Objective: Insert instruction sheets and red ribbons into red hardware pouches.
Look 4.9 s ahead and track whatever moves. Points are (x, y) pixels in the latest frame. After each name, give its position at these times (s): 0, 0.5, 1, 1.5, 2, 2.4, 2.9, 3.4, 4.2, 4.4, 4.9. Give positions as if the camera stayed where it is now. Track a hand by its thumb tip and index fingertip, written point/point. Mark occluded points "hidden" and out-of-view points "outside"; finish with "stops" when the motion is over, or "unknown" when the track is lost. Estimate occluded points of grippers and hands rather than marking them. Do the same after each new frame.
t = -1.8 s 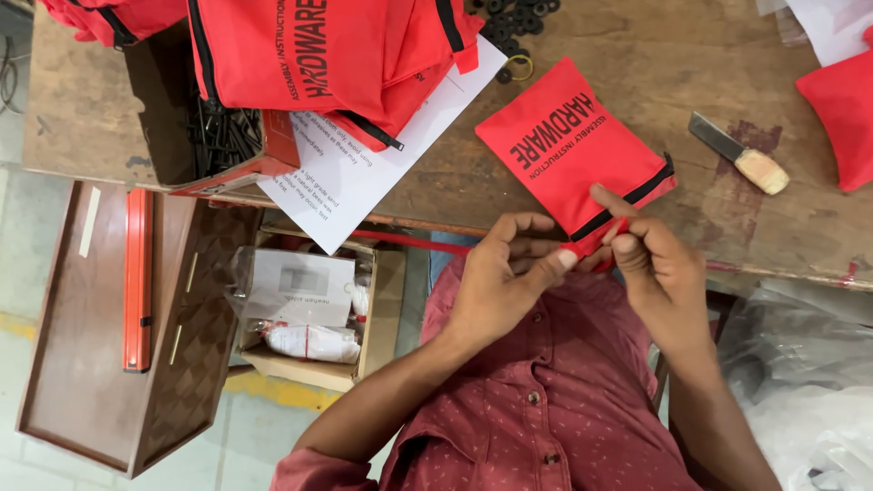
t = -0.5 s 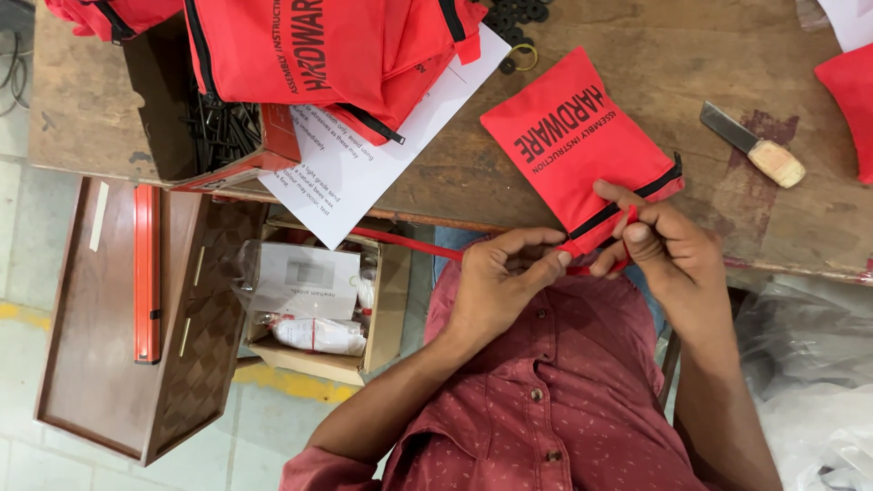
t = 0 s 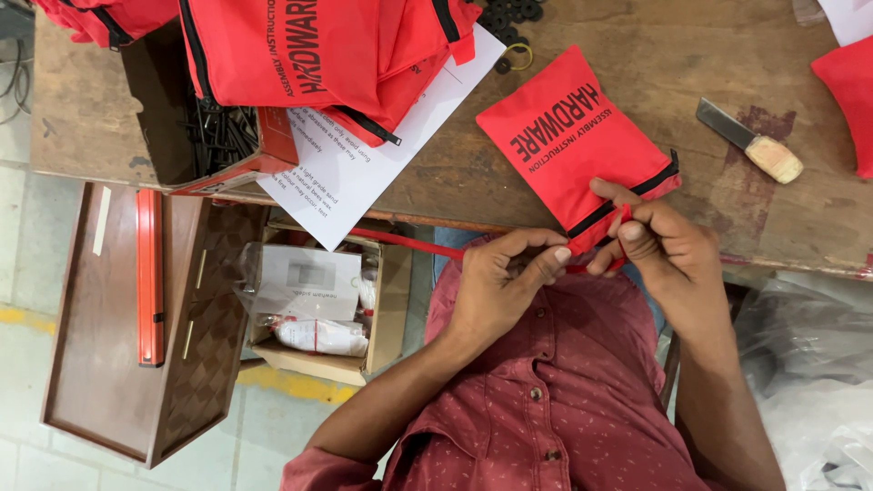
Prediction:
long red ribbon: (439, 250) (440, 247) (441, 248) (447, 252) (451, 254) (457, 238) (450, 244) (452, 244) (459, 224) (457, 223) (442, 240)
left hand: (563, 252)/(564, 243) (568, 256)/(566, 241) (564, 256)/(566, 240) (579, 254)/(576, 240) (579, 251)/(582, 249) (573, 240)/(584, 234) (568, 232)/(581, 231) (572, 238)/(579, 235) (573, 245)/(570, 221) (572, 248)/(569, 222) (558, 245)/(557, 230)
right hand: (626, 223)/(618, 234) (626, 225)/(616, 233) (620, 223)/(612, 233) (618, 227)/(608, 234) (632, 231)/(621, 233) (630, 283)/(628, 262) (613, 274)/(613, 262) (608, 265)/(606, 260) (597, 261)/(609, 250) (594, 261)/(614, 248) (578, 264)/(601, 230)

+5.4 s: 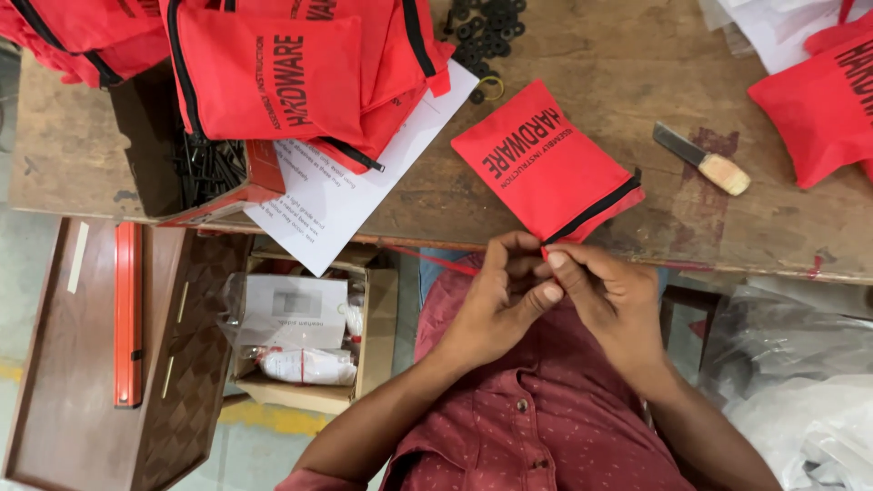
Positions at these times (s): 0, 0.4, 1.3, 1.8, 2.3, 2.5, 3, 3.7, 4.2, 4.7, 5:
red hardware pouch: (547, 162) (542, 174) (452, 267) (495, 428) (523, 343) (509, 344) (509, 352) (497, 335) (525, 338) (492, 314) (499, 304)
long red ribbon: (450, 265) (418, 291) (341, 333) (316, 375) (338, 357) (333, 361) (345, 344) (338, 330) (357, 319) (347, 324) (341, 323)
left hand: (557, 285)/(538, 240) (542, 297)/(543, 274) (488, 356)/(510, 336) (486, 408)/(500, 382) (503, 334)/(499, 318) (483, 323)/(471, 313) (464, 319)/(460, 300) (470, 306)/(459, 294) (466, 299)/(481, 299) (462, 289)/(478, 290) (468, 303)/(465, 298)
right hand: (556, 260)/(553, 247) (548, 288)/(545, 264) (545, 364)/(540, 353) (528, 401)/(521, 395) (516, 279)/(506, 276) (494, 275)/(490, 268) (488, 277)/(482, 288) (484, 308)/(481, 295) (496, 307)/(491, 296) (490, 287)/(488, 273) (514, 252)/(513, 253)

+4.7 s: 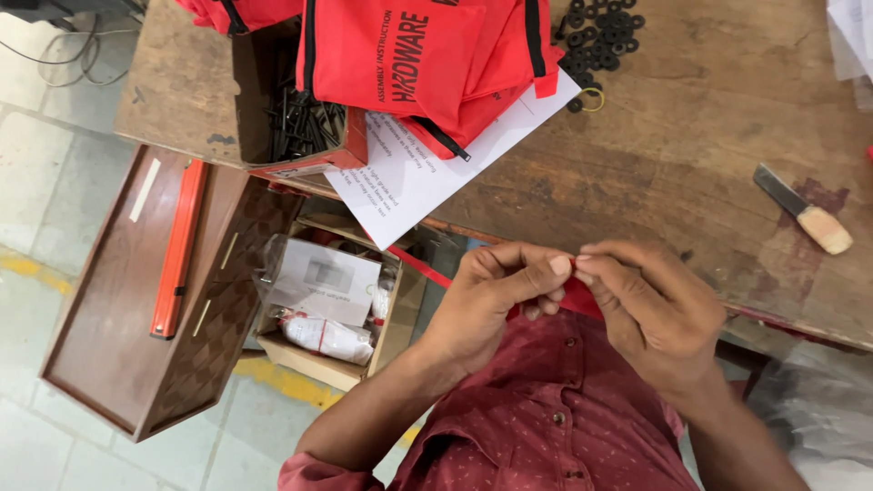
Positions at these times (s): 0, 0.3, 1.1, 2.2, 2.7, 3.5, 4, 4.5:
red hardware pouch: (581, 296) (587, 288) (583, 307) (571, 298) (573, 289) (587, 291) (598, 307) (580, 279)
long red ribbon: (430, 273) (421, 272) (436, 269) (437, 258) (439, 262) (451, 266) (446, 262) (452, 267)
left hand: (555, 264)/(569, 269) (558, 280)/(552, 275) (580, 288)/(585, 266) (559, 267)/(553, 258) (555, 275)/(564, 248) (568, 263)/(580, 265) (572, 270)/(580, 278) (591, 301)/(604, 303)
right hand: (583, 268)/(588, 253) (613, 240)/(614, 240) (591, 263)/(595, 263) (582, 281)/(568, 250) (581, 267)/(579, 249) (603, 277)/(609, 262) (616, 304)/(617, 306) (586, 329)/(596, 281)

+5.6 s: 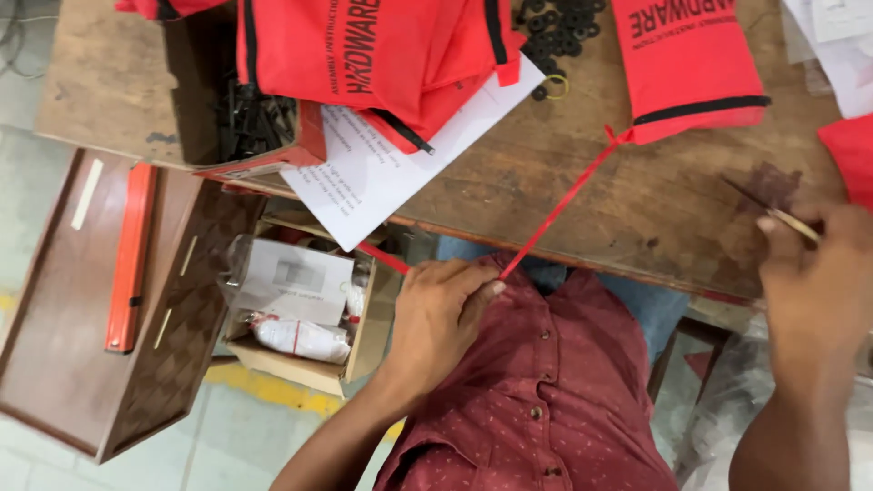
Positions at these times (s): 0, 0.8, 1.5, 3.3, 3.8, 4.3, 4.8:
red hardware pouch: (336, 48) (336, 48) (336, 48) (336, 48) (336, 48) (336, 48) (301, 69)
long red ribbon: (525, 250) (595, 301) (609, 258) (446, 293) (468, 294) (385, 268) (374, 298)
knife with pale handle: (773, 210) (602, 344) (639, 310) (716, 201) stops
left hand: (500, 285)/(496, 272) (568, 331)/(560, 250) (608, 297)/(607, 283) (454, 302)/(413, 223) (488, 299)/(455, 226) (517, 314)/(501, 251) (501, 347)/(494, 290)
right hand: (767, 228)/(799, 237) (592, 349)/(606, 332) (645, 308)/(648, 299) outside unknown

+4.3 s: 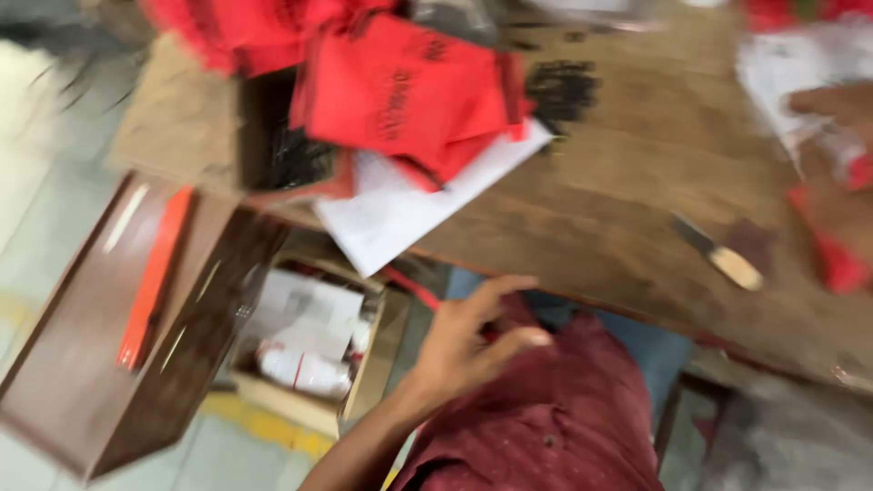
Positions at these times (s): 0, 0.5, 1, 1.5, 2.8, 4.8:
red hardware pouch: (375, 95) (364, 118) (641, 181) (606, 201) (578, 213) (578, 213)
long red ribbon: (420, 293) (406, 322) (435, 300) (462, 307) (467, 306) (462, 298)
left hand: (543, 341)/(528, 282) (528, 372)/(520, 318) (554, 351)/(549, 312) (565, 340)/(566, 329) (561, 296)/(558, 276) (605, 362)/(573, 346)
right hand: (722, 177)/(746, 112) (395, 152)/(405, 57) (638, 211)/(609, 214) (600, 255)/(622, 196) (591, 321)/(586, 313) unknown

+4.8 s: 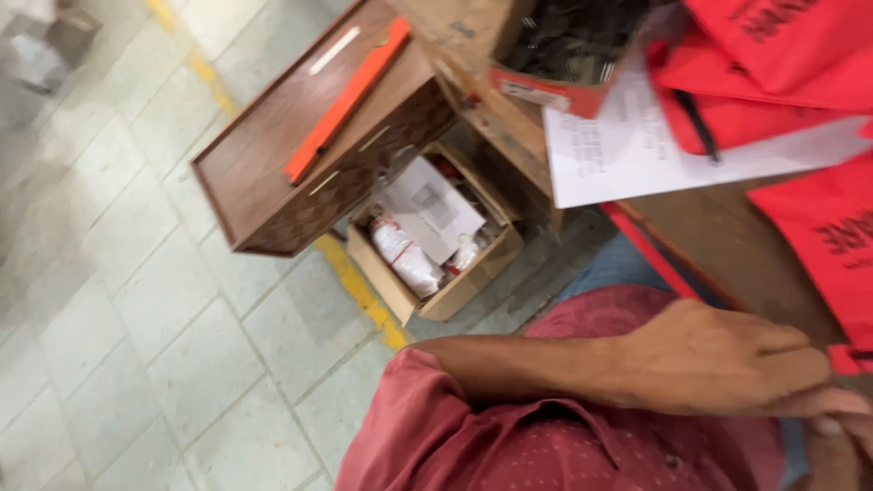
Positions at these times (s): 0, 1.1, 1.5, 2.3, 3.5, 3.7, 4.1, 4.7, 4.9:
red hardware pouch: (835, 245) (827, 249) (826, 245) (819, 243) (825, 245) (823, 244) (820, 246) stops
long red ribbon: (657, 262) (652, 286) (654, 282) (658, 280) (680, 273) (681, 275) (680, 275) (675, 277) (671, 277)
left hand: (835, 429)/(785, 385) (846, 345)/(793, 298) (848, 348)/(802, 304) (828, 349)/(773, 299) (804, 364)/(822, 348) (804, 366)/(819, 353) (798, 374)/(818, 354) (786, 368)/(808, 350) (788, 366)/(803, 348)

